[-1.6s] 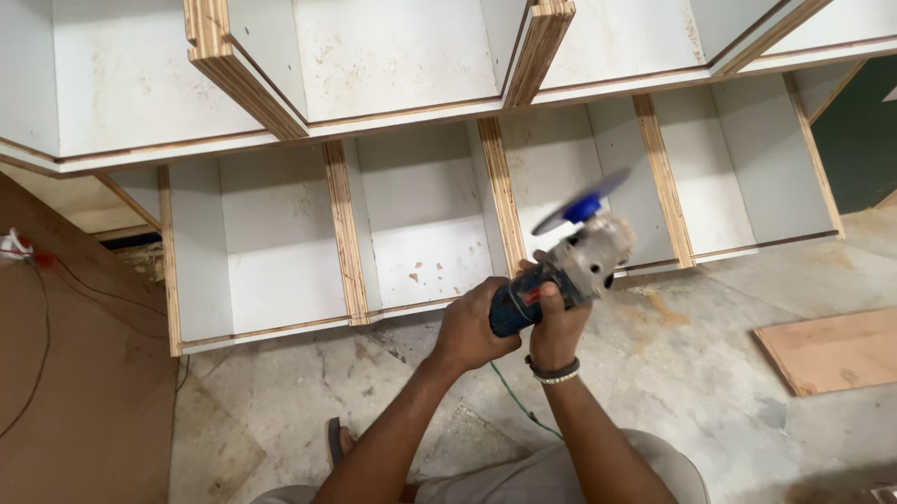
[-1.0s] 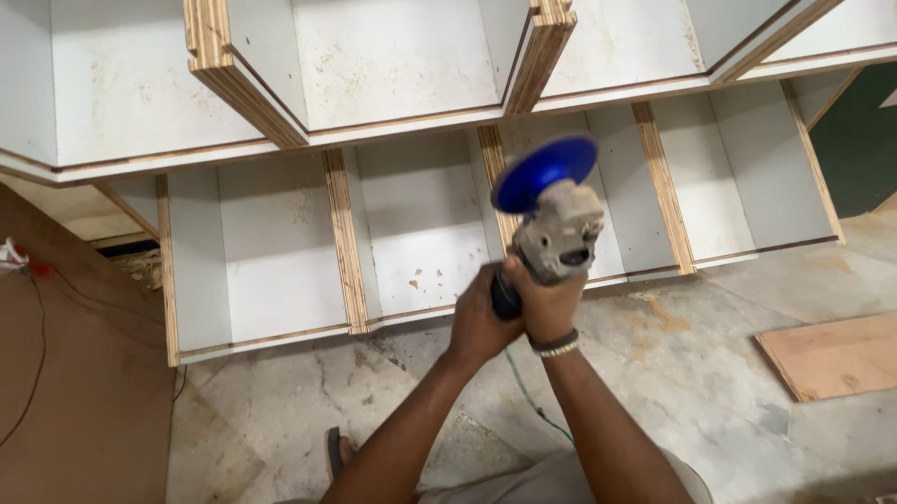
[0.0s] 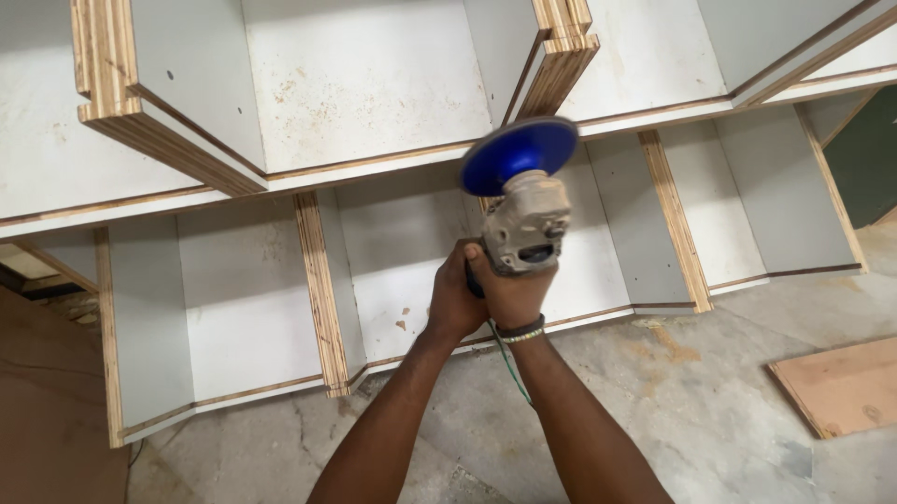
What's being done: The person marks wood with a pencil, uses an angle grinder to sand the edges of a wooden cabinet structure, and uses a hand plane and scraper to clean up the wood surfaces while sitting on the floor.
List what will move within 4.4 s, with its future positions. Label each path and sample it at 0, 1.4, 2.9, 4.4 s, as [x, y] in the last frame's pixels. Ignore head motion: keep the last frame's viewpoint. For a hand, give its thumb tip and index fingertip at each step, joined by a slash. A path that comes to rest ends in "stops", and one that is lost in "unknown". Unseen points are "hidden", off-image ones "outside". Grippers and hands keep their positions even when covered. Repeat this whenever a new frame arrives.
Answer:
blue angle grinder with sanding disc: [516, 231] [503, 239] [546, 227] [724, 336]
left hand: [510, 274]/[483, 246] [492, 284]/[469, 249] [505, 276]/[484, 229] [558, 108]/[483, 42]
right hand: [467, 244]/[493, 233] [463, 252]/[492, 234] [489, 248]/[528, 212] [719, 346]/[710, 298]

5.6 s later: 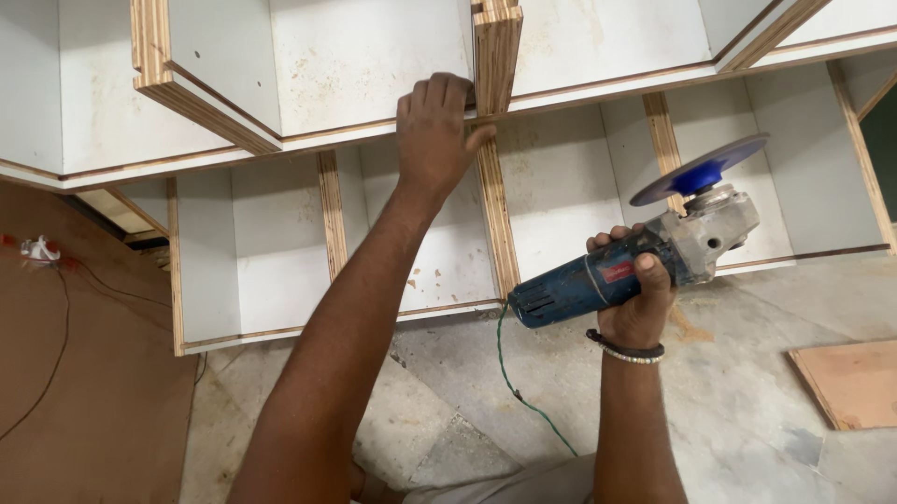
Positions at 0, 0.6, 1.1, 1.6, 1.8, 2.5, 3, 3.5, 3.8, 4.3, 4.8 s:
blue angle grinder with sanding disc: [659, 255] [673, 251] [668, 248] [666, 243] [684, 241] [693, 127] [692, 135] [675, 149] [722, 115] [669, 159] [673, 149]
left hand: [497, 135]/[462, 84] [504, 113]/[471, 92] [471, 111]/[456, 97] [598, 302]/[579, 245] [613, 298]/[599, 242] [629, 221]/[614, 172] [613, 223]/[609, 168] [604, 230]/[594, 192] [633, 216]/[621, 161] [617, 234]/[598, 194] [600, 235]/[597, 190]
right hand: [641, 256]/[639, 229] [658, 250]/[651, 223] [660, 251]/[653, 223] [658, 250]/[647, 217] [692, 241]/[659, 219] [692, 111]/[685, 111] [693, 131]/[679, 124] [684, 136]/[666, 137] [718, 113]/[699, 104] [675, 143]/[661, 144] [671, 139]/[661, 135]

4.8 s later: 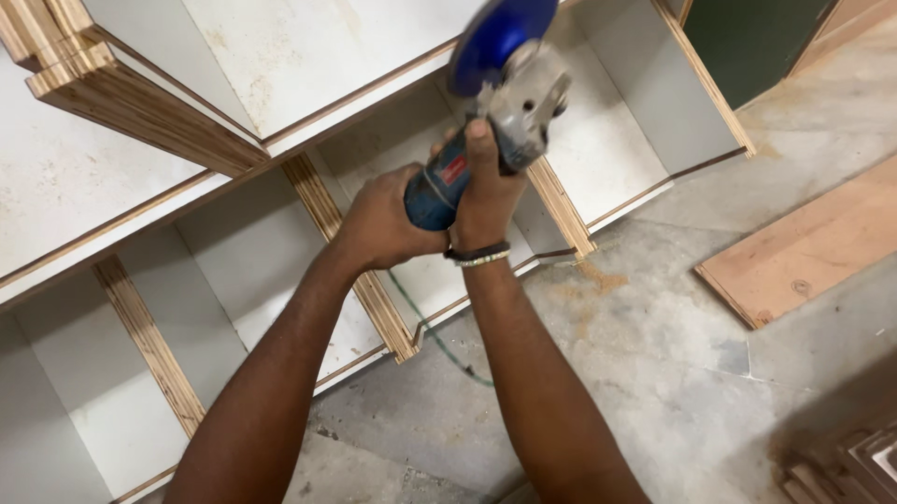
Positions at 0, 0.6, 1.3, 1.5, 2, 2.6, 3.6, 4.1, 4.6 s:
blue angle grinder with sanding disc: [488, 137] [504, 113] [502, 153] [520, 119] [479, 138] [502, 286] [382, 490] [401, 459] [517, 400]
left hand: [451, 247]/[435, 199] [470, 231]/[443, 174] [459, 256]/[444, 213] [470, 238]/[454, 180] [450, 240]/[434, 199] [470, 397]/[443, 342] outside outside/[384, 496] [486, 468]/[472, 443]
right hand: [476, 130]/[472, 124] [501, 116]/[487, 100] [497, 143]/[482, 144] [509, 115]/[501, 109] [479, 127]/[469, 124] [521, 274]/[495, 264] [387, 497]/[364, 470] [402, 456]/[404, 430] [494, 396]/[513, 395]

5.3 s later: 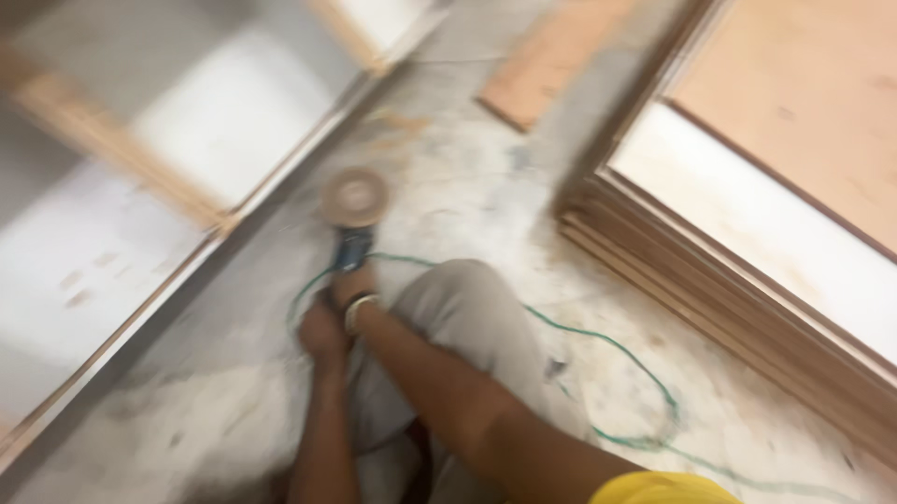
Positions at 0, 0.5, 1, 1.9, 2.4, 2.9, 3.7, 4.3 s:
blue angle grinder with sanding disc: [352, 249] [344, 240] [370, 246] stops
small metal hand plane: hidden outside outside hidden hidden hidden [136, 458] [201, 399]
left hand: [345, 298]/[329, 295] [336, 320]/[316, 314] [332, 332]/[314, 326] [330, 336]/[322, 336] [336, 327]/[330, 328] [347, 325]/[338, 326] [202, 404]/[205, 400] [214, 402]/[208, 395]
right hand: [339, 263]/[353, 258] [297, 274]/[338, 258] [479, 176]/[472, 167] unknown

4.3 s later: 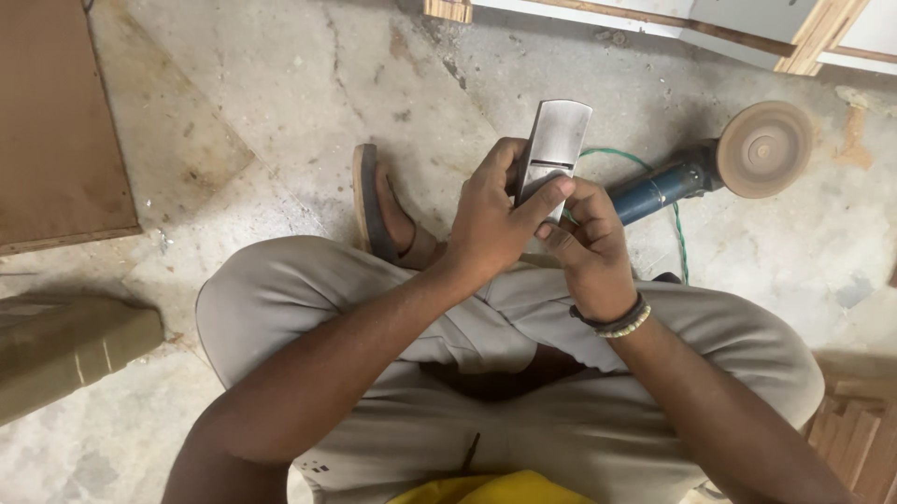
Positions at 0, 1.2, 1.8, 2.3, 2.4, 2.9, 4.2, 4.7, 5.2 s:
small metal hand plane: [552, 161] [562, 188] [517, 196] [654, 157] [676, 132] outside outside outside outside
left hand: [571, 181]/[540, 159] [566, 182]/[555, 155] [498, 150]/[541, 169] outside outside outside [475, 15]/outside outside [472, 44]/outside
right hand: [545, 230]/[551, 183] [554, 229]/[569, 189] [549, 214]/[551, 200] [690, 182]/[614, 170] [710, 150]/[639, 123] outside outside outside outside

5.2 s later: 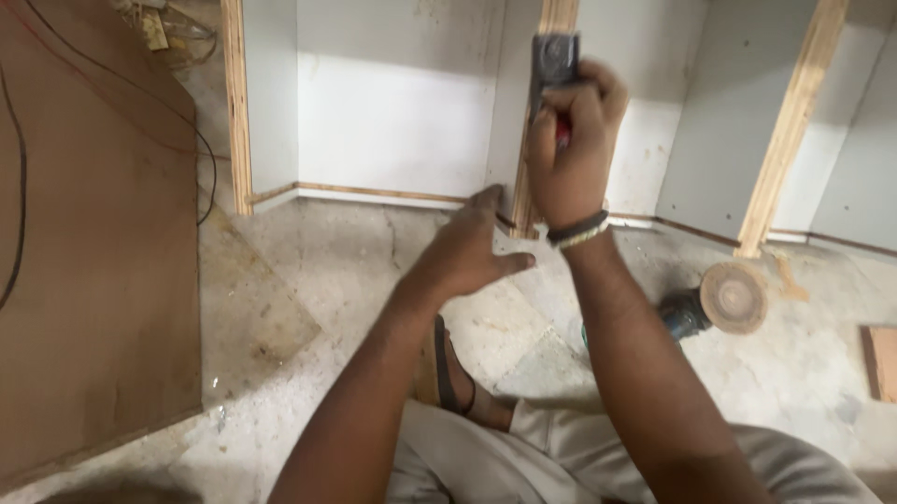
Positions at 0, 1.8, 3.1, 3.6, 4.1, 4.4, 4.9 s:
small metal hand plane: [554, 91] [535, 164] [530, 214] [539, 134] [548, 56] [530, 189] [544, 130]
left hand: [533, 264]/[500, 190] [520, 222]/[479, 167] [519, 224]/[483, 166] [538, 225]/[482, 160] [519, 223]/[473, 165] [509, 237]/[468, 184] [487, 229]/[478, 193]
right hand: [554, 112]/[552, 103] [523, 175]/[531, 170] [519, 228]/[526, 219] unknown

